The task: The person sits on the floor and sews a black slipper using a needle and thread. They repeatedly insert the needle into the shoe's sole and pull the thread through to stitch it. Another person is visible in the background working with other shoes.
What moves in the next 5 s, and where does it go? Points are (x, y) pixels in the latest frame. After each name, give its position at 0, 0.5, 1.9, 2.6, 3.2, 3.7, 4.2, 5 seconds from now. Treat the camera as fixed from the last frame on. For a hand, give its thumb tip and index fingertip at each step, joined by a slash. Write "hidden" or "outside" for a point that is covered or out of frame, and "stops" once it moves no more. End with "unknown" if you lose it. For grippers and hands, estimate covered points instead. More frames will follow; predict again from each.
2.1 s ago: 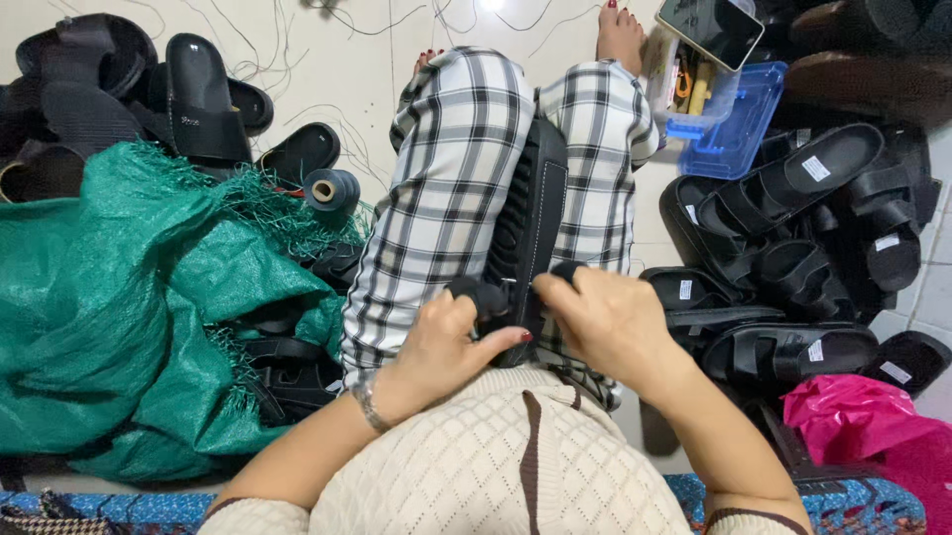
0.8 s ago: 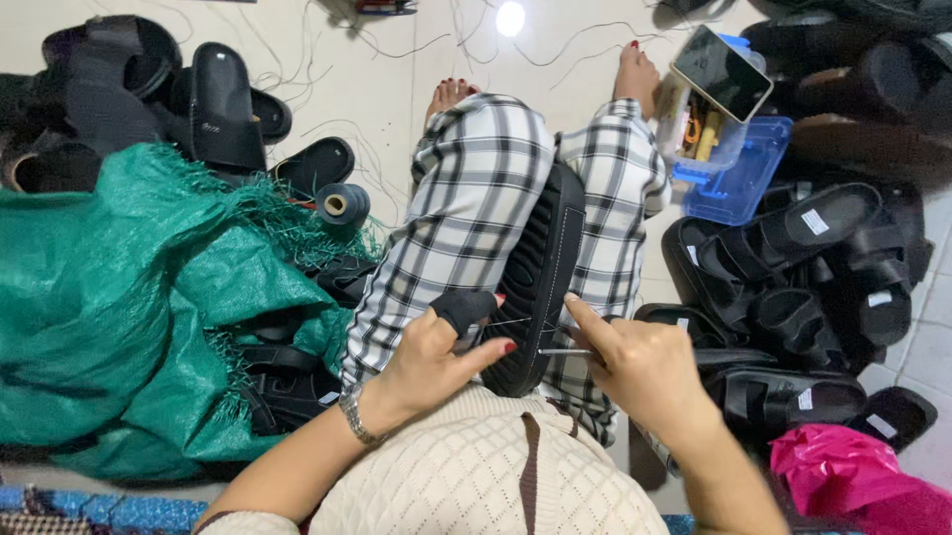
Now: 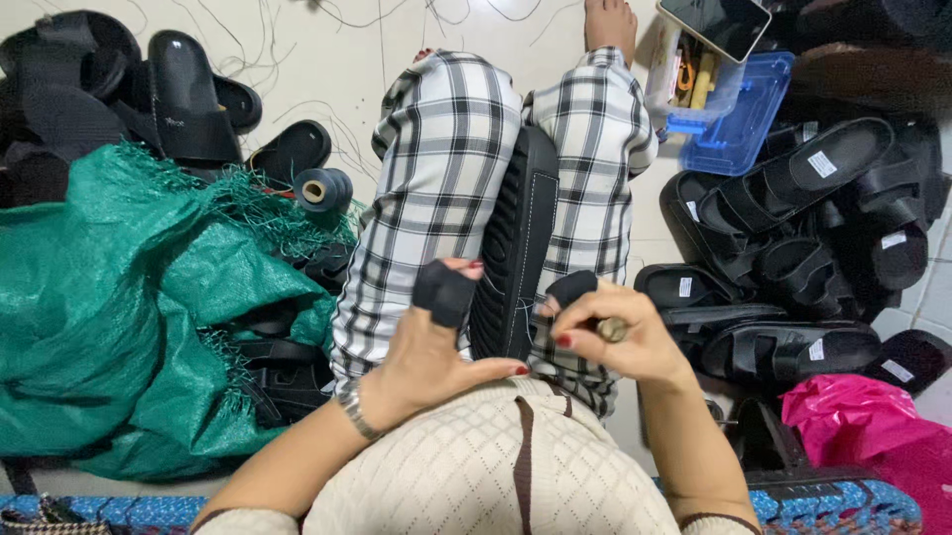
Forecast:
wooden-handled sewing awl: (610, 328) (574, 334) (645, 331) (622, 316) (603, 304) (589, 299) (577, 294) (536, 292)
thin sewing thread: (528, 308) (525, 299) (533, 304) (524, 300) (515, 299) (506, 298) stops
left hand: (520, 361)/(478, 267) (479, 318)/(448, 304) (470, 380)/(473, 373) (247, 311)/(250, 289) (499, 321)/(478, 316) (315, 232)/(274, 266) (496, 349)/(508, 216) (507, 354)/(508, 218)
right hand: (551, 330)/(552, 324) (583, 326)/(557, 297) (597, 338)/(590, 338) (666, 231)/(683, 198) (563, 305)/(558, 318) (656, 276)/(651, 229) (578, 312)/(535, 284) (553, 315)/(524, 281)

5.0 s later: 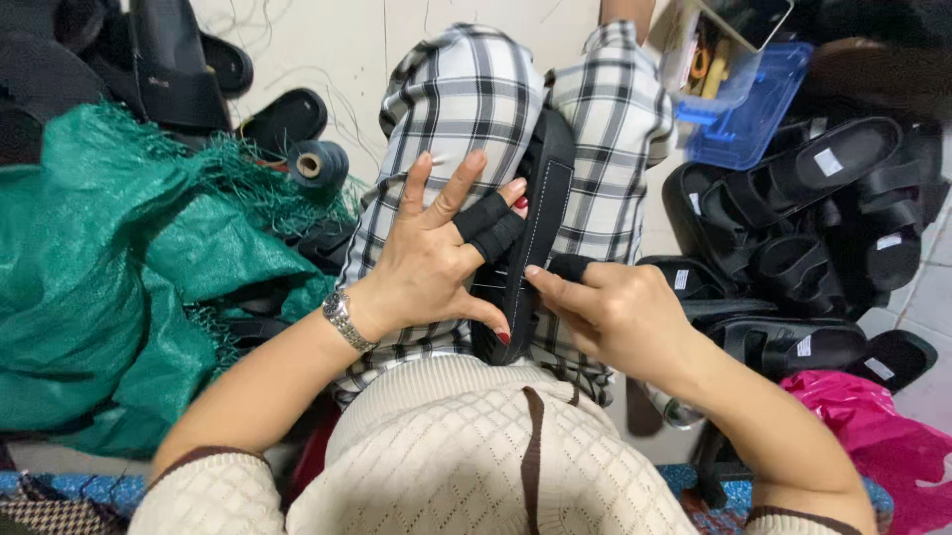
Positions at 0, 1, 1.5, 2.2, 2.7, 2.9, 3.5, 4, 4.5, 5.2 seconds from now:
wooden-handled sewing awl: (544, 282) (624, 326) (604, 309) (596, 315) (622, 333) (571, 322) (593, 300) (615, 278) (608, 280) (599, 282)
thin sewing thread: (503, 287) (551, 292) (538, 309) (539, 311) (554, 315) (513, 287) (525, 287) (538, 296) (521, 285) (510, 280)
left hand: (513, 346)/(521, 205) (519, 329)/(498, 252) (521, 338)/(500, 248) (523, 339)/(504, 248) (528, 345)/(509, 260) (500, 317)/(495, 278) (415, 281)/(387, 278) (503, 310)/(455, 314) (318, 190)/(279, 200) (505, 342)/(528, 197)
right hand: (561, 307)/(533, 271) (625, 348)/(612, 291) (563, 324)/(572, 321) (554, 327)/(564, 323) (588, 338)/(598, 338) (580, 306)/(570, 280) (628, 299)/(632, 264) (565, 272)/(562, 283) (646, 282)/(624, 242) (601, 305)/(550, 272)

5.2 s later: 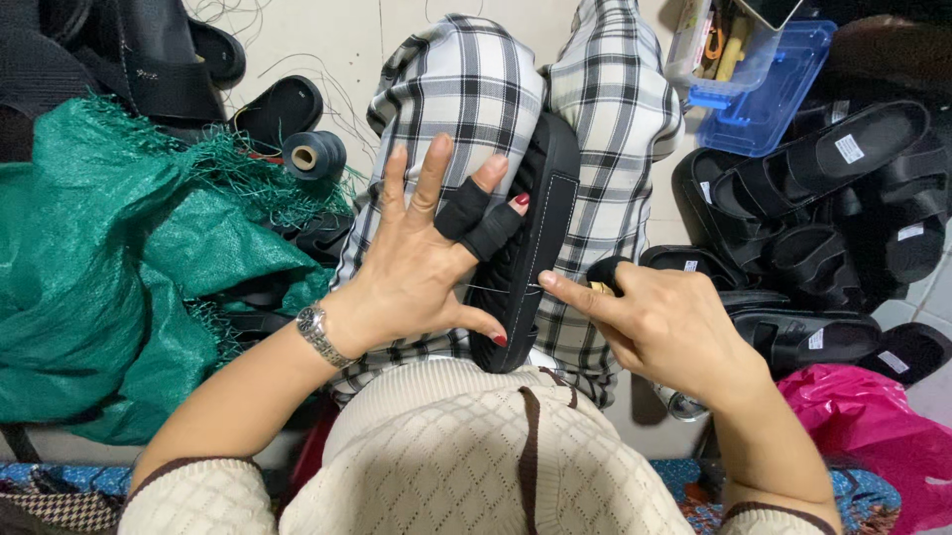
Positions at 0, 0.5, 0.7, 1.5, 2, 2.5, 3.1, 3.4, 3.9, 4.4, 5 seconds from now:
black slipper with white stitching: (534, 241) (532, 234) (526, 249) (533, 242) (535, 249) (520, 246) (520, 246) (520, 246) (510, 263) (508, 271) (541, 231)
wooden-handled sewing awl: (597, 288) (538, 278) (547, 291) (606, 320) (651, 341) (566, 318) (636, 332) (667, 281) (538, 234) (554, 271) (625, 334)
thin sewing thread: (515, 293) (515, 293) (504, 293) (531, 295) (549, 308) (529, 287) (534, 294) (537, 298) (510, 298) (486, 298) (492, 293)
left hand: (501, 348)/(522, 201) (503, 348)/(521, 196) (497, 341)/(486, 257) (514, 337)/(489, 257) (522, 334)/(505, 249) (473, 298)/(470, 287) (458, 353)/(434, 344) (491, 316)/(461, 302) (485, 377)/(437, 375) (397, 365)/(373, 370) (534, 343)/(515, 248)
right hand: (600, 311)/(546, 278) (560, 312)/(533, 274) (553, 300)/(562, 288) (654, 372)/(618, 317) (596, 359)/(603, 363) (596, 287)/(584, 268) (588, 325)/(583, 326) (624, 269)/(616, 281) (497, 222)/(559, 116) (515, 261)/(556, 164) (558, 338)/(555, 341)

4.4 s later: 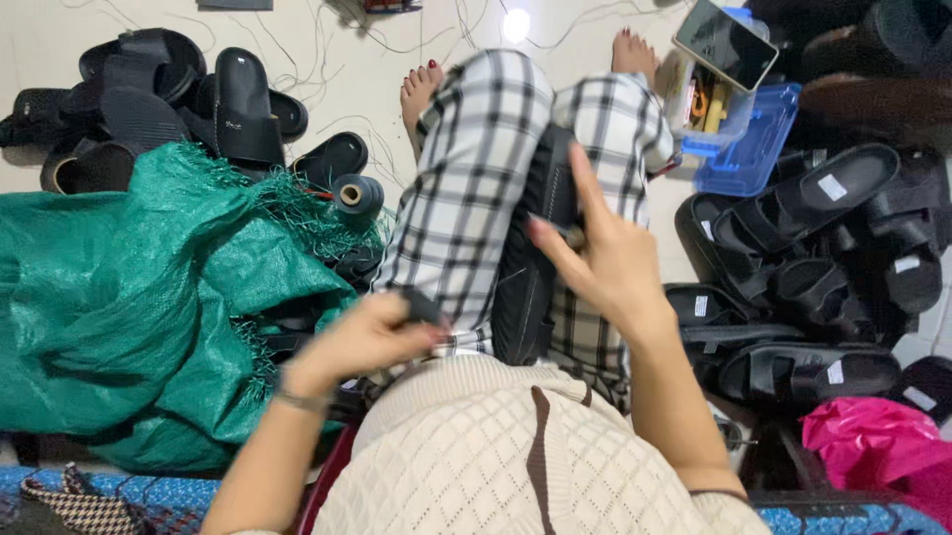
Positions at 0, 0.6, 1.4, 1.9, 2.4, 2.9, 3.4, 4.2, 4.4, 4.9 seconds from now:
black slipper with white stitching: (531, 250) (558, 219) (553, 223) (550, 224) (547, 219) (548, 226) (548, 226) (546, 236) (539, 256) (536, 245)
wooden-handled sewing awl: (571, 236) (633, 290) (609, 267) (610, 272) (554, 259) (559, 264) (552, 254) (617, 279) hidden hidden
thin sewing thread: (512, 275) (518, 267) (526, 256) (526, 256) (526, 256) (529, 266) (524, 253) (555, 262) stops
left hand: (433, 332)/(410, 340) (555, 309)/(538, 223) (526, 314)/(536, 173) (529, 314)/(545, 182) (532, 303)/(533, 193) (528, 289)/(529, 270) (516, 268)/(518, 250) (541, 302)/(526, 223) (543, 312)/(527, 227) (414, 233)/(403, 224)
right hand: (538, 230)/(571, 148) (576, 298)/(573, 303) (602, 288)/(565, 254) (612, 306)/(563, 254) (572, 281)/(554, 249) (572, 265)/(574, 263) (576, 271)/(562, 255) (582, 284)/(577, 274) (640, 314)/(629, 321) (666, 250)/(663, 238)

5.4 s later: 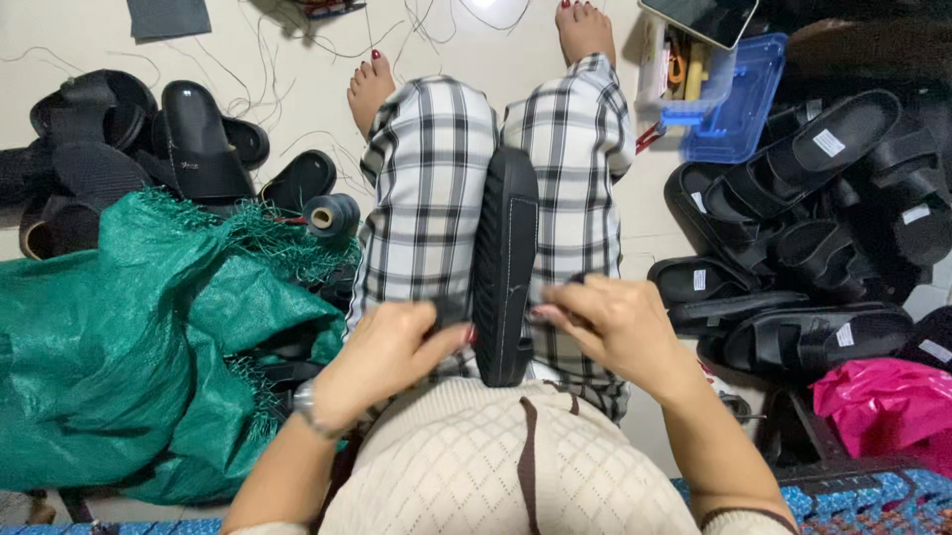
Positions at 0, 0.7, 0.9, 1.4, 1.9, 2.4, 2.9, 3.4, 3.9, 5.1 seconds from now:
wooden-handled sewing awl: hidden hidden hidden (572, 280) (515, 279) (516, 285) (605, 315) (632, 283) hidden hidden
thin sewing thread: (518, 288) (507, 287) (504, 286) (491, 289) (491, 289) (490, 284) (524, 286) (516, 279) stops
left hand: (470, 341)/(432, 351) (393, 319)/(378, 341) (340, 242)/(314, 231) (497, 336)/(489, 210) (498, 338)/(486, 206) (476, 308)/(482, 285) (506, 321)/(469, 251) (510, 329)/(478, 250) (389, 269)/(349, 276) (447, 382)/(466, 349)
right hand: (545, 310)/(540, 290) (631, 209)/(639, 197) (573, 298)/(536, 271) (577, 303)/(525, 274) (537, 300)/(508, 269) (538, 298)/(540, 292) (627, 337)/(594, 289) (583, 315)/(586, 300) (609, 253)/(608, 256) (731, 225)/(732, 207)

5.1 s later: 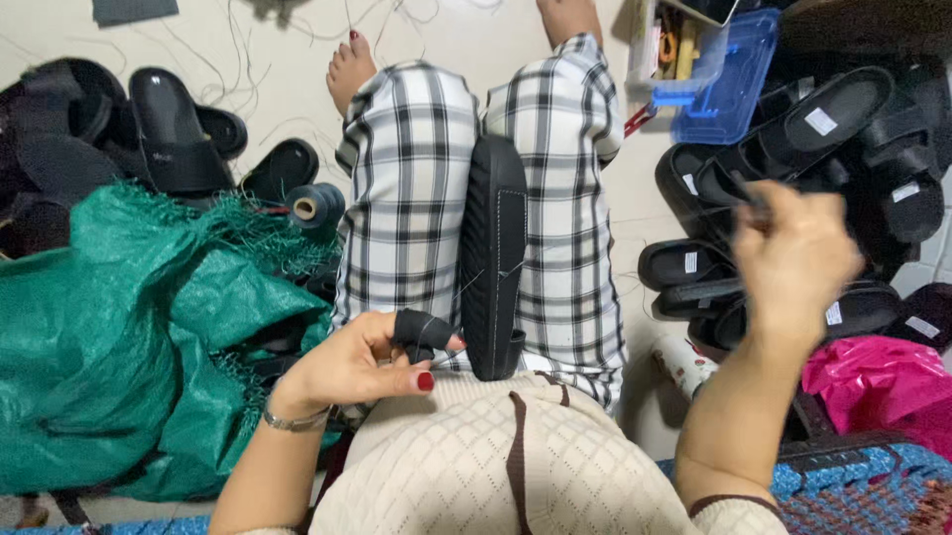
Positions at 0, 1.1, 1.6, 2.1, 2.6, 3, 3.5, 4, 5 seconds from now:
wooden-handled sewing awl: hidden hidden (567, 259) (521, 264) (508, 270) (502, 268) (544, 275) (589, 282) hidden
thin sewing thread: (503, 272) (503, 279) (487, 277) (480, 276) (474, 275) (480, 267) (515, 281) (514, 277) hidden
left hand: (436, 384)/(455, 349) (310, 238)/(285, 239) (490, 329)/(479, 195) (495, 321)/(482, 195) (453, 312)/(464, 292) (476, 311)/(471, 280) (500, 322)/(476, 274) (505, 320)/(472, 236) (335, 252)/(316, 241)
right hand: (724, 213)/(725, 195) (597, 267)/(564, 229) (562, 280)/(520, 255) (555, 293)/(508, 259) (527, 278)/(523, 271) (542, 288)/(517, 273) (626, 332)/(555, 281) (545, 301)/(548, 304) (663, 239)/(655, 228)

